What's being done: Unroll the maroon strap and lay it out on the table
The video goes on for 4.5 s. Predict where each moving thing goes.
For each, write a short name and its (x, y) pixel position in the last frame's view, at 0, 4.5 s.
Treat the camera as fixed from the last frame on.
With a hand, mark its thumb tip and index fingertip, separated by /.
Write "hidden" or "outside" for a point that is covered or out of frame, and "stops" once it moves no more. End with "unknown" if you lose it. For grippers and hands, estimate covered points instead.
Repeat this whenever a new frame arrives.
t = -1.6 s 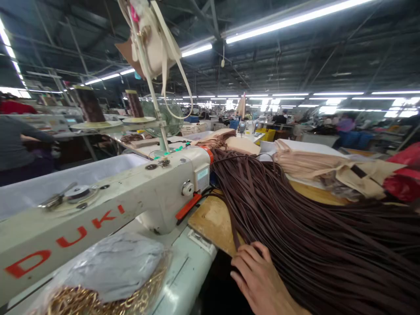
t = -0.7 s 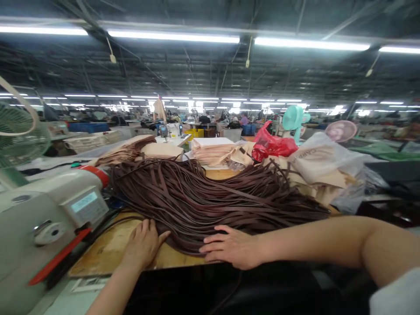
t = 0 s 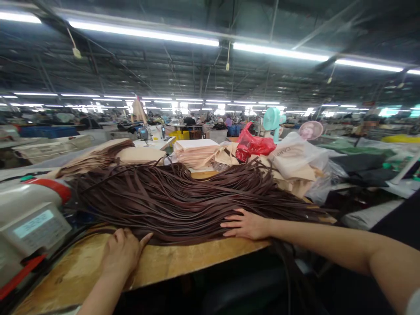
bundle of brown leather straps: (187, 206) outside

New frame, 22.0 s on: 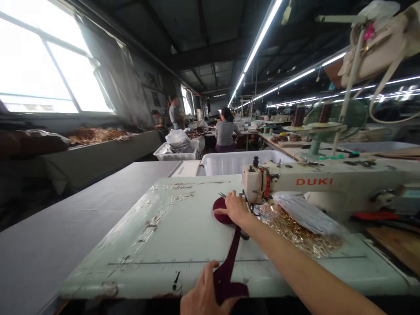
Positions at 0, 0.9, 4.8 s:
maroon strap roll: (223, 211) (204, 235) (202, 166)
length of maroon strap: hidden (169, 251) (196, 229)
small thread snips: (224, 196) hidden (251, 236)
right hand: (217, 207)/(230, 199) (204, 243)/(213, 224) (250, 258)/(251, 251)

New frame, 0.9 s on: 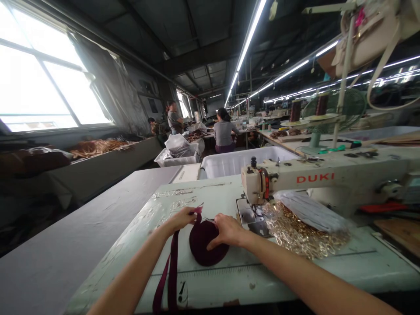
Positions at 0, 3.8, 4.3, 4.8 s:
maroon strap roll: (208, 242) (199, 172) stops
length of maroon strap: (173, 262) (197, 239) (138, 232) (140, 238)
small thread snips: hidden (254, 242) (247, 234) (246, 229)
left hand: (198, 216)/(202, 216) (194, 201)/(187, 203) (247, 245)/(239, 256) (247, 242)/(247, 245)
right hand: (208, 252)/(217, 230) (254, 266)/(256, 257) (240, 263)/(251, 252) (239, 229)/(242, 245)

